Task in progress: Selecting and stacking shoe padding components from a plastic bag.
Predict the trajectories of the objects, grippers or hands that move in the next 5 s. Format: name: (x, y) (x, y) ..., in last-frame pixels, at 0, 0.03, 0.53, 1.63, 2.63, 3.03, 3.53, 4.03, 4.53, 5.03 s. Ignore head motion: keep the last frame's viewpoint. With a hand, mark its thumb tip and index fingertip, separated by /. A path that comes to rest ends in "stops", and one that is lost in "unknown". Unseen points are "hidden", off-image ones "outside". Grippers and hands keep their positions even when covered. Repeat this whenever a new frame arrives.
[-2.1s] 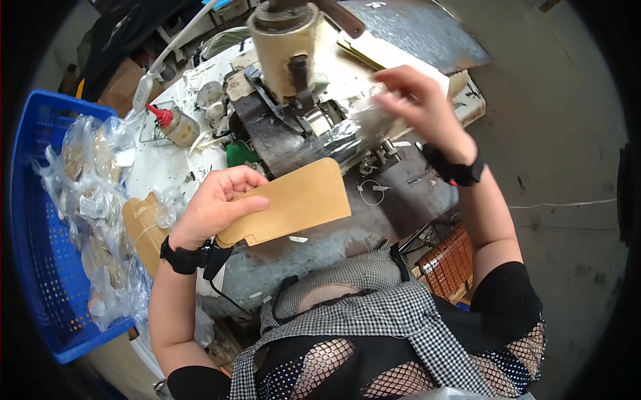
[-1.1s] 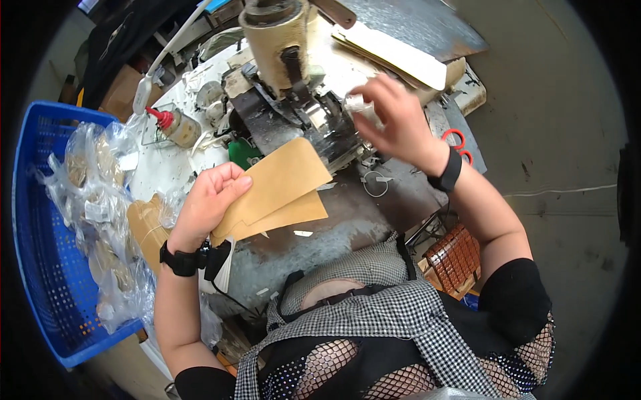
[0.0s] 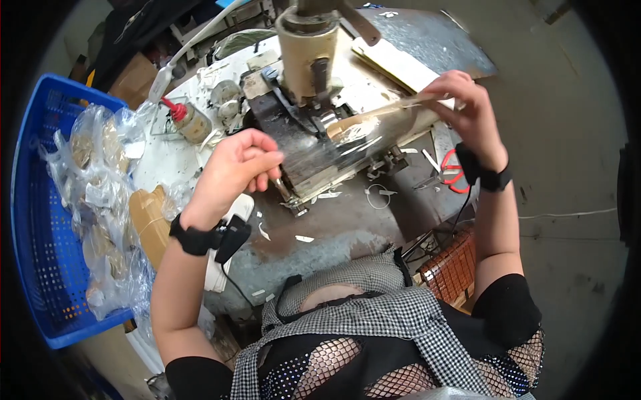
small bunch of tan and white padding pieces: (386, 113) (393, 97) (397, 59) hidden hidden hidden hidden hidden hidden hidden
thick stack of tan and white padding pieces: (227, 240) (227, 240) (227, 240) (217, 234) (315, 240) (300, 208) (345, 236) (343, 237) (339, 203) (337, 212)
left hand: (280, 156)/(274, 153) (277, 161)/(272, 158) (243, 231)/(238, 223) (229, 247)/(206, 224) (298, 253)/(296, 231) (316, 202)/(310, 172) (322, 232)/(351, 209) (329, 242)/(334, 199) (295, 168)/(308, 179) (307, 199)/(315, 193)
right hand: (429, 104)/(427, 92) (434, 97)/(432, 87) (411, 87)/(412, 44) (361, 181)/(347, 156) (343, 234)/(330, 217) (359, 243)/(343, 202) (380, 172)/(337, 228) (352, 225)/(336, 240) (370, 192)/(349, 204) (361, 218)/(350, 231)

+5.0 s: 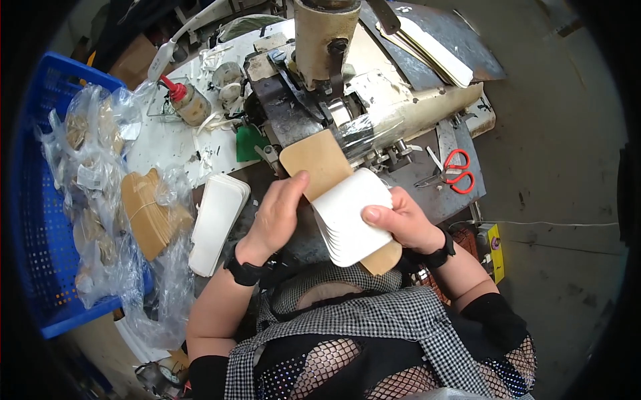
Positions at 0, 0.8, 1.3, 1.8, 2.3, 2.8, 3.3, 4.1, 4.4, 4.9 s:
thick stack of tan and white padding pieces: (343, 205) (347, 192) (341, 207) (375, 206) (400, 175) (350, 187) (344, 203) (342, 198) (368, 172) (344, 203)
left hand: (309, 189)/(316, 184) (295, 163)/(311, 163) (303, 191)/(312, 175) (350, 241)/(352, 175) (334, 182)/(339, 163) (298, 159)/(312, 159) (301, 183)/(313, 180) (299, 171)/(319, 181) (311, 165)/(327, 170) (300, 172)/(324, 184)
right hand: (365, 213)/(352, 225) (372, 188)/(353, 197) (364, 222)/(350, 226) (399, 237)/(390, 230) (413, 190)/(398, 185) (372, 193)/(353, 193) (365, 236)/(353, 227) (359, 230)/(345, 222) (389, 180)/(378, 189) (367, 230)/(359, 232)

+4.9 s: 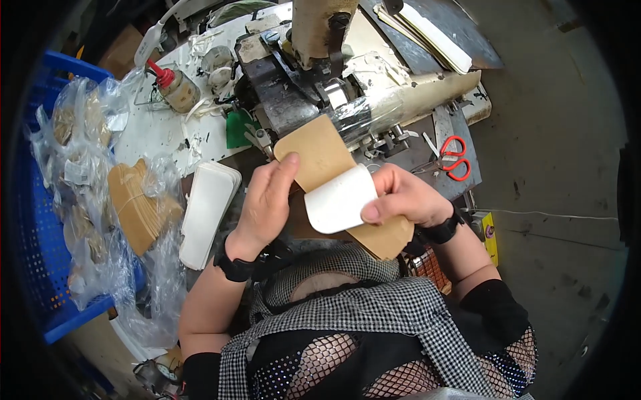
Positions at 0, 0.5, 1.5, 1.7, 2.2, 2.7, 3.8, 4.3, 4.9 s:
thick stack of tan and white padding pieces: (340, 188) (396, 163) (390, 159) (353, 168) (313, 204) (311, 211) (303, 187) (280, 169) (293, 185)
left hand: (295, 156)/(319, 169) (340, 186)/(346, 148) (357, 185)/(354, 172) (383, 208)/(361, 168) (277, 146)/(272, 118) (222, 83)/(222, 80) (298, 181)/(291, 170) (274, 152)/(271, 156) (281, 170)/(273, 166)
right hand: (365, 217)/(357, 218) (412, 187)/(414, 192) (395, 190)/(403, 202) (348, 253)/(349, 246) (356, 218)/(346, 196) (358, 222)/(336, 202) (379, 141)/(369, 130) (349, 144)/(338, 128) (450, 50)/(455, 40)

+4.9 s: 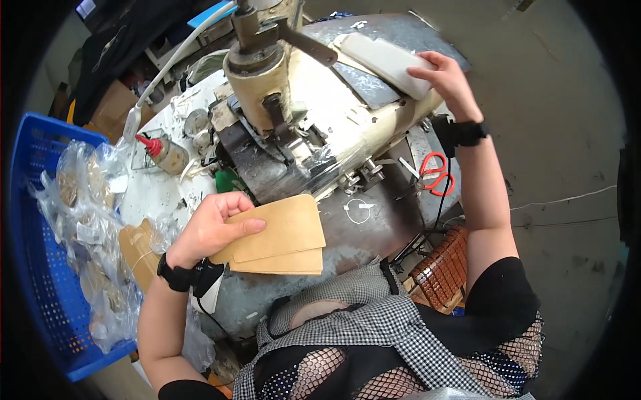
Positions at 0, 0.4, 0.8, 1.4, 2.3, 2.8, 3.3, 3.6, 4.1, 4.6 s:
thick stack of tan and white padding pieces: (275, 236) (268, 240) (256, 220) (259, 222) (267, 221) (268, 221) (265, 220) (263, 213) stops
loose pile of white padding pieces: (388, 65) (367, 58) stops
left hand: (263, 225)/(256, 221) (257, 227)/(251, 226) (246, 202)/(243, 209) (248, 204)/(247, 207) (254, 207)/(253, 205) (256, 209)/(253, 204) (255, 210)/(254, 202) (252, 203)/(249, 200) stops
right hand: (407, 71)/(412, 58) (387, 81)/(391, 47) (383, 92)/(390, 60) (392, 91)/(398, 65) (381, 118)/(371, 110) (382, 124)/(371, 110) (382, 122)/(371, 111) (368, 135)/(357, 93) (382, 114)/(387, 73) (386, 103)/(387, 67)

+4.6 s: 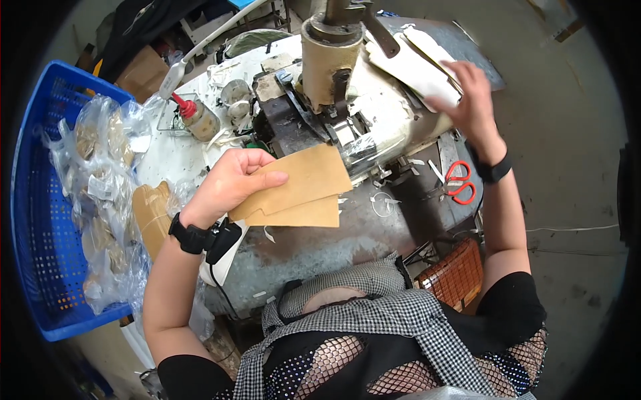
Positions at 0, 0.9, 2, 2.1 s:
thick stack of tan and white padding pieces: (295, 187) (410, 84) hidden hidden
stack of white-faced padding pieces: (220, 258) (220, 258) (230, 221) (230, 222)
left hand: (288, 176)/(285, 175) (274, 177)/(269, 171) (239, 241)/(209, 208) (239, 241)/(209, 208)
right hand: (430, 104)/(437, 70) (445, 94)/(444, 89) (404, 87)/(415, 52) (403, 91)/(413, 57)

